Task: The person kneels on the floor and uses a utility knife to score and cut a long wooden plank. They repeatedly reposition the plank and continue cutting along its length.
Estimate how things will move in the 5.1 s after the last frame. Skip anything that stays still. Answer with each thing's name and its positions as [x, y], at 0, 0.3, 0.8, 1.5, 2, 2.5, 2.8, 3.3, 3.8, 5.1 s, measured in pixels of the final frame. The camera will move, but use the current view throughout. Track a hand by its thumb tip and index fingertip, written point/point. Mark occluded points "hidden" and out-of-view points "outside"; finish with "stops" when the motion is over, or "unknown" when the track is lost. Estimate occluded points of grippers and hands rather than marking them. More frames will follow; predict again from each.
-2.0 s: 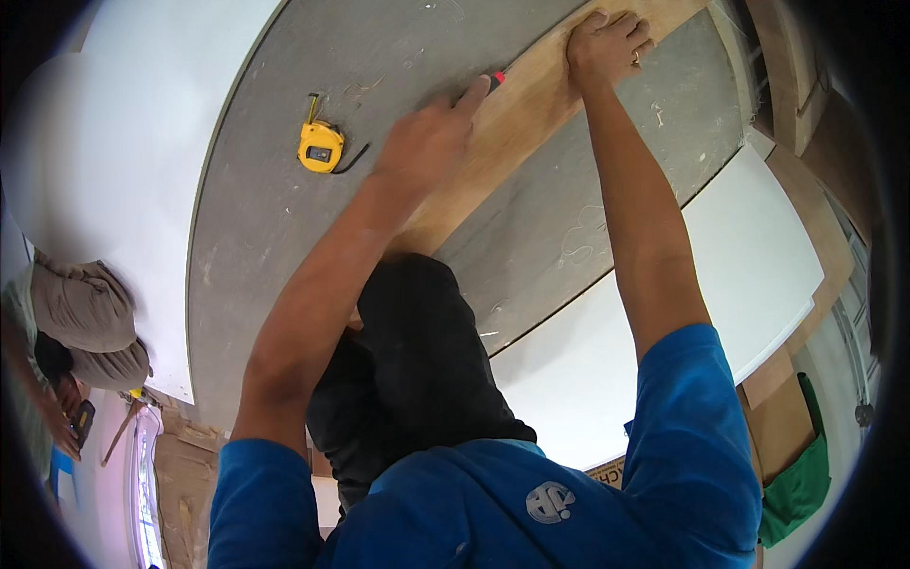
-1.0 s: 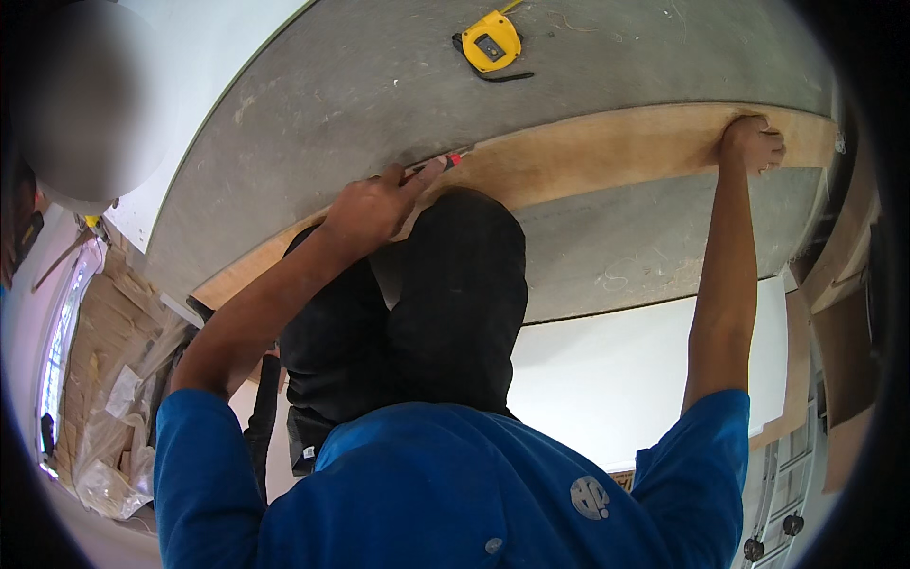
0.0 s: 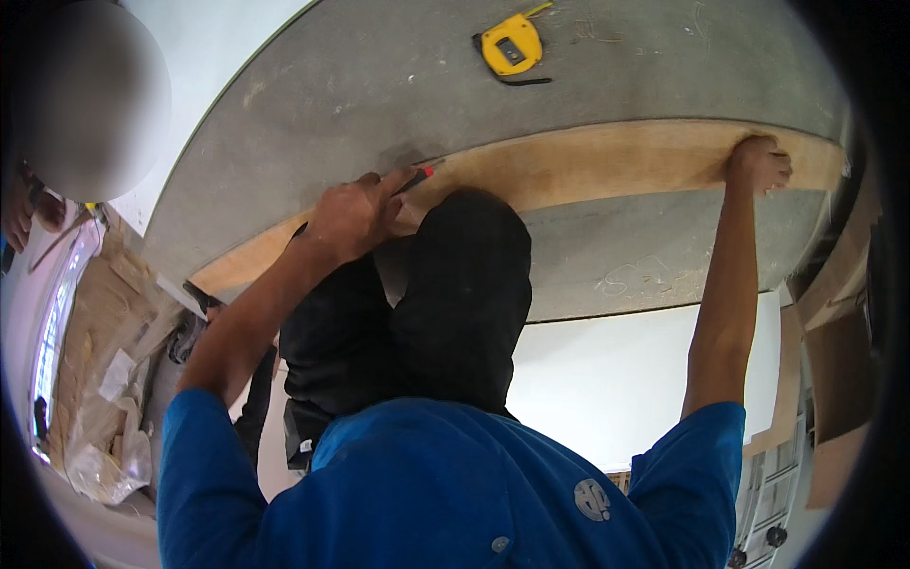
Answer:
red and black utility knife: [415, 176] [585, 123] [640, 119] [562, 131] [507, 144] [564, 139] [658, 121] [665, 122] [480, 154] [529, 144]
left hand: [401, 200]/[406, 172] [567, 140]/[564, 116] [629, 141]/[636, 124] [626, 142]/[642, 128] [489, 164]/[485, 148] [545, 160]/[541, 135] [646, 135]/[638, 117] [653, 138]/[648, 118] [463, 178]/[454, 161] [518, 166]/[507, 150]

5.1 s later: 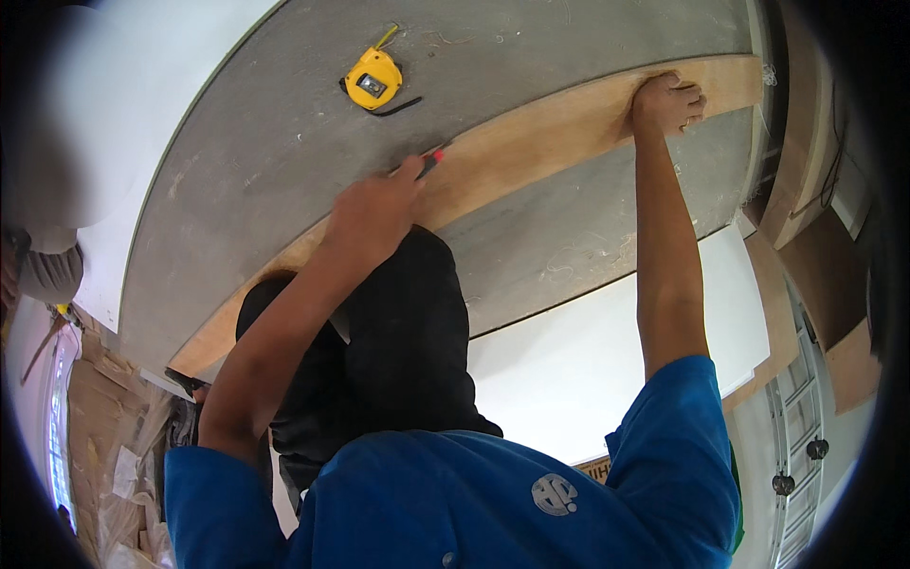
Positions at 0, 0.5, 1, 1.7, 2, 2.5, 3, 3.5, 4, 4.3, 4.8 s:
red and black utility knife: [428, 162] [453, 145] [396, 180] [316, 229] [392, 178] [376, 184] [318, 223] [305, 226] [376, 176] [354, 185] [262, 265]
left hand: [421, 186]/[409, 174] [439, 172]/[428, 152] [385, 205]/[376, 191] [314, 243]/[307, 228] [377, 197]/[374, 178] [366, 206]/[364, 189] [307, 245]/[302, 229] [296, 239]/[290, 221] [365, 194]/[360, 172] [346, 206]/[344, 182] [257, 278]/[254, 263]
right hand: [674, 75]/[694, 88] [673, 75]/[695, 89] [678, 77]/[696, 90] [581, 112]/[613, 95] [443, 180]/[534, 120] unknown

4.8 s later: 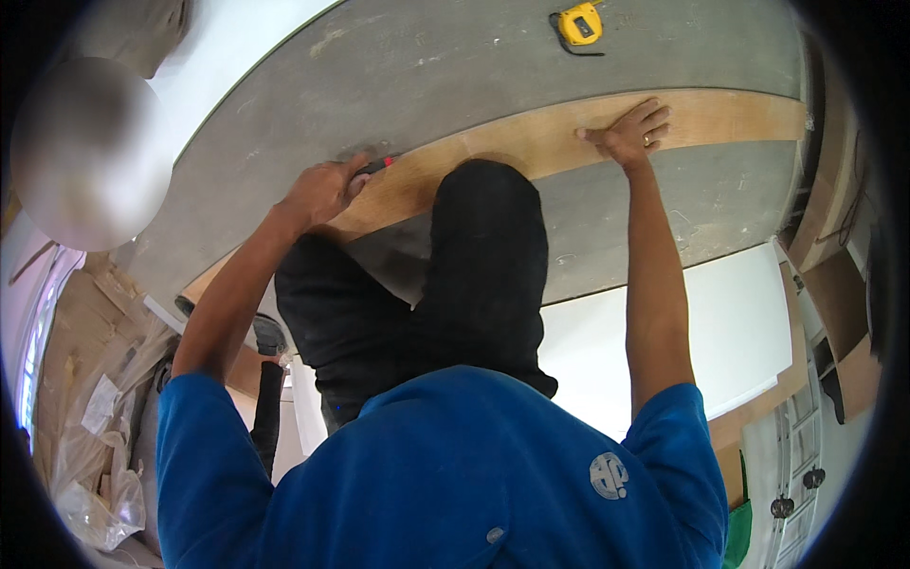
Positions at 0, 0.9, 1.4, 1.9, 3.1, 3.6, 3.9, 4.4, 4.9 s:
red and black utility knife: [375, 166] [552, 107] [363, 177] [551, 96] [427, 141] [532, 110] [359, 179] [489, 101] [514, 118]
left hand: [366, 177]/[363, 164] [542, 122]/[539, 107] [353, 192]/[351, 175] [539, 112]/[529, 95] [419, 156]/[412, 138] [525, 127]/[522, 107] [353, 193]/[352, 173] [476, 120]/[469, 101] [502, 136]/[498, 119]

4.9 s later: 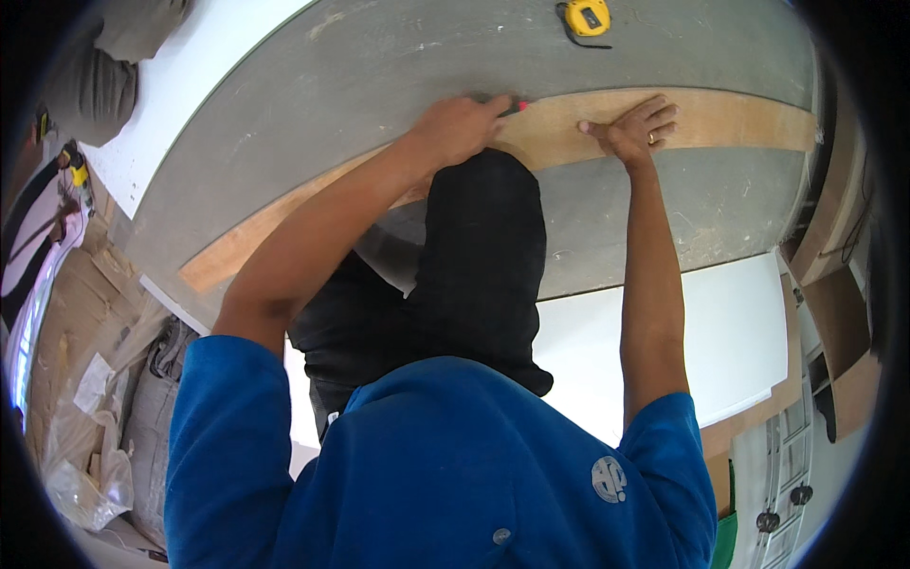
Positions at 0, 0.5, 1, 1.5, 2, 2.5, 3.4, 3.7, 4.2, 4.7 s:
red and black utility knife: [513, 107] [336, 172] [541, 99] [353, 164] [491, 100] [545, 101] [332, 172] [320, 170] [332, 169] [393, 147]
left hand: [500, 125]/[497, 108] [333, 185]/[326, 173] [537, 114]/[530, 95] [349, 178]/[346, 163] [479, 115]/[469, 99] [531, 114]/[530, 96] [331, 187]/[325, 174] [309, 188]/[302, 177] [328, 183]/[328, 163] [382, 163]/[382, 149]
right hand: [580, 125]/[663, 103] [582, 123]/[663, 101] [574, 123]/[660, 101] [583, 123]/[663, 101] [576, 122]/[659, 100] [575, 124]/[659, 100] [579, 127]/[660, 103] [586, 125]/[665, 103] [524, 131]/[616, 116] [529, 130]/[621, 117]

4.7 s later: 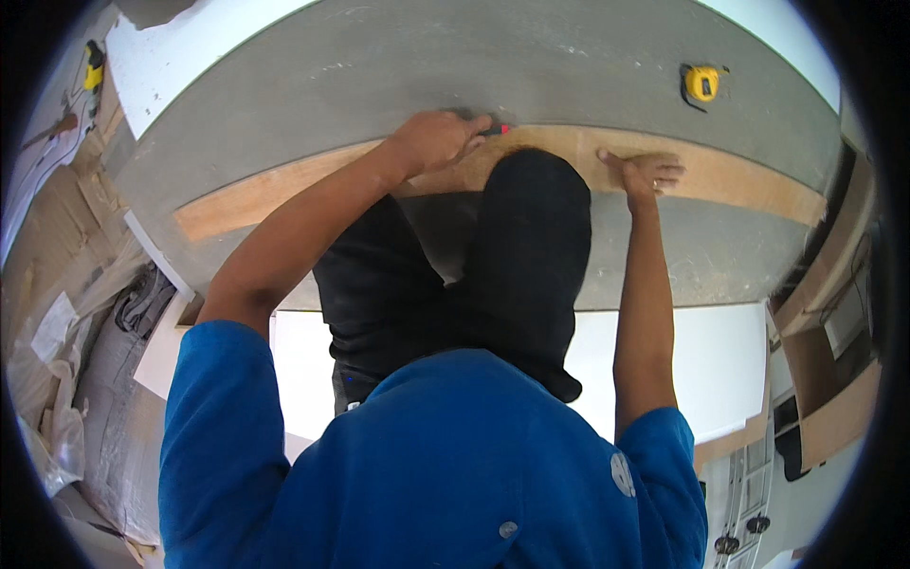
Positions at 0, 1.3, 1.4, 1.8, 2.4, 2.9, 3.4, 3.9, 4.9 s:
red and black utility knife: [492, 129] [405, 138] [336, 155] [391, 136] [509, 127] [298, 165] [255, 194] [354, 124] [191, 188]
left hand: [479, 142]/[476, 128] [397, 150]/[395, 133] [338, 164]/[333, 151] [385, 146]/[381, 132] [504, 139]/[505, 120] [299, 175]/[294, 162] [281, 189]/[276, 198] [387, 161]/[354, 145] [219, 206]/[212, 219]
right hand: [602, 152]/[679, 164] [607, 156]/[682, 164] [608, 156]/[682, 165] [605, 156]/[681, 166] [601, 156]/[678, 165] [603, 156]/[679, 167] [619, 150]/[685, 162] [529, 124]/[539, 107] [196, 191]/[195, 180]

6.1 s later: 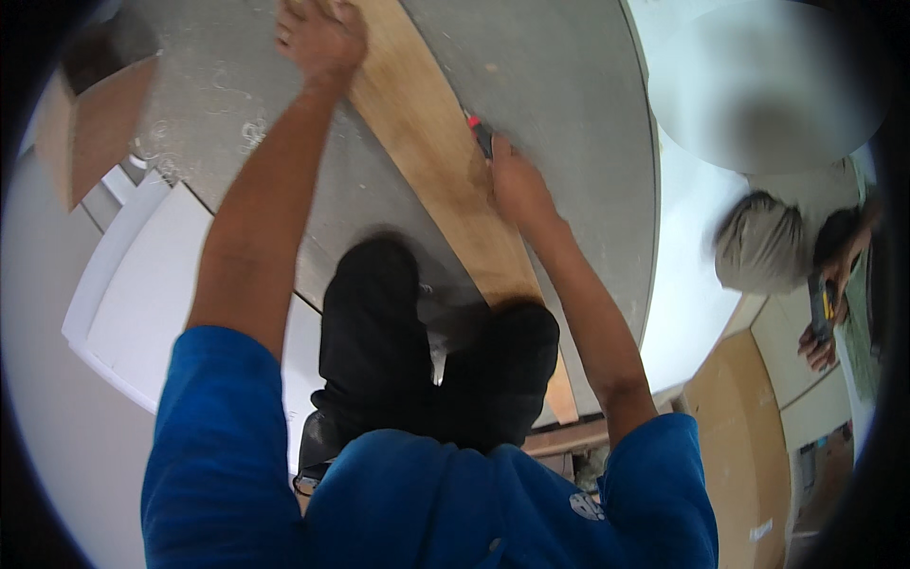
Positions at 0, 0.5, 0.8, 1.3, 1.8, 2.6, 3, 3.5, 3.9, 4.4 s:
red and black utility knife: [482, 135] [544, 233] [435, 22] outside outside [460, 46] outside outside [427, 45] [473, 127]
left hand: [345, 3]/outside outside outside [354, 3]/outside outside [356, 0]/outside [355, 2]/outside [355, 1]/outside stops
right hand: [492, 170]/[498, 148] [541, 251]/[543, 231] [443, 43]/[452, 18] outside outside [474, 83]/[466, 38] outside [387, 0]/outside [451, 80]/[445, 38] [489, 164]/[486, 121]

